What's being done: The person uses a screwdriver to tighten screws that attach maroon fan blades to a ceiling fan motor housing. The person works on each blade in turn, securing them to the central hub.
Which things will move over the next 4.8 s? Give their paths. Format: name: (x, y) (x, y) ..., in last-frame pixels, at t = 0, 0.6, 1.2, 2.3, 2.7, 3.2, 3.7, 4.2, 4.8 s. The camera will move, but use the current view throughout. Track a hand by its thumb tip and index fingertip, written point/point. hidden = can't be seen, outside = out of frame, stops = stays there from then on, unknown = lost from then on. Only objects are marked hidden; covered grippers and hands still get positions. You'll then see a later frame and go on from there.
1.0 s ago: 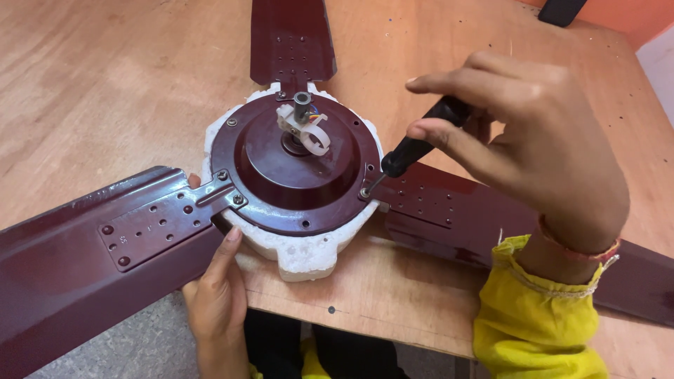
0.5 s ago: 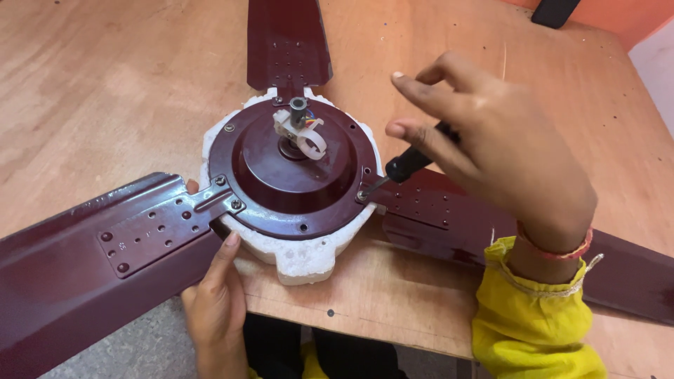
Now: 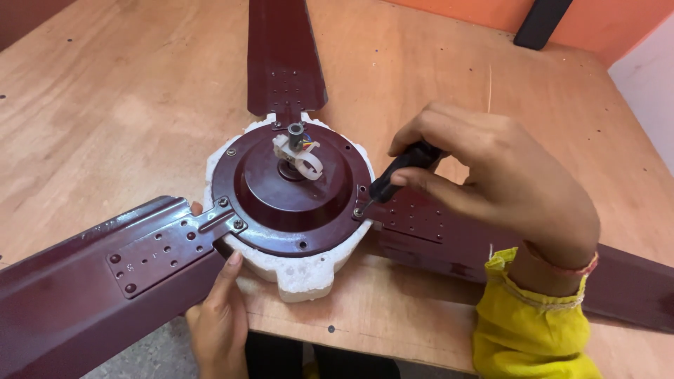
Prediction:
black-handled screwdriver: (398, 174) (393, 172) (399, 168) (392, 172) (343, 147) (257, 193) (235, 198) (162, 195) (168, 189)
left hand: (240, 254)/(197, 213) (235, 258)/(217, 237) (237, 257)/(217, 236) (238, 257)/(197, 218) (239, 259)/(216, 235) (239, 258)/(224, 238) (236, 259)/(219, 234) (238, 261)/(227, 242) (239, 258)/(228, 240)
right hand: (401, 179)/(406, 149) (380, 140)/(384, 122) (386, 166)/(398, 125) (397, 147)/(407, 129) (372, 111)/(377, 93) (272, 184)/(267, 147) (251, 196)/(227, 140) (163, 170)/(102, 141) (174, 165)/(123, 137)

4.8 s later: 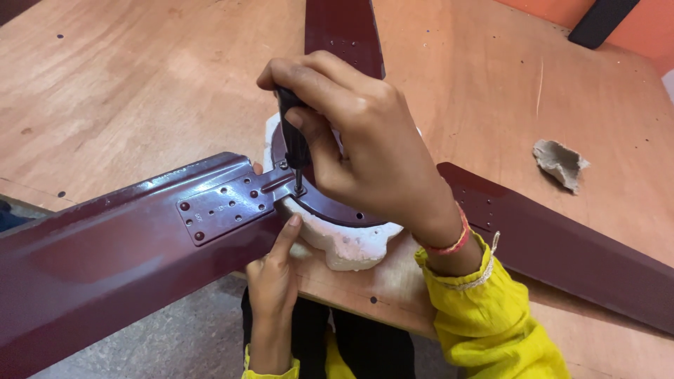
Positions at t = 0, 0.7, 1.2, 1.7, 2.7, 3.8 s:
black-handled screwdriver: (293, 137) (291, 105) (288, 112) (301, 114) (282, 108) (287, 107)
left hand: (296, 221)/(284, 203) (296, 223)/(282, 201) (299, 225)/(273, 194) (294, 229)/(282, 210) (295, 229)/(279, 207) (294, 227)/(285, 208)
right hand: (299, 114)/(267, 78) (281, 71)/(287, 38) (272, 84)/(278, 45) (279, 73)/(322, 62) (259, 102)/(274, 41) (240, 95)/(286, 47)

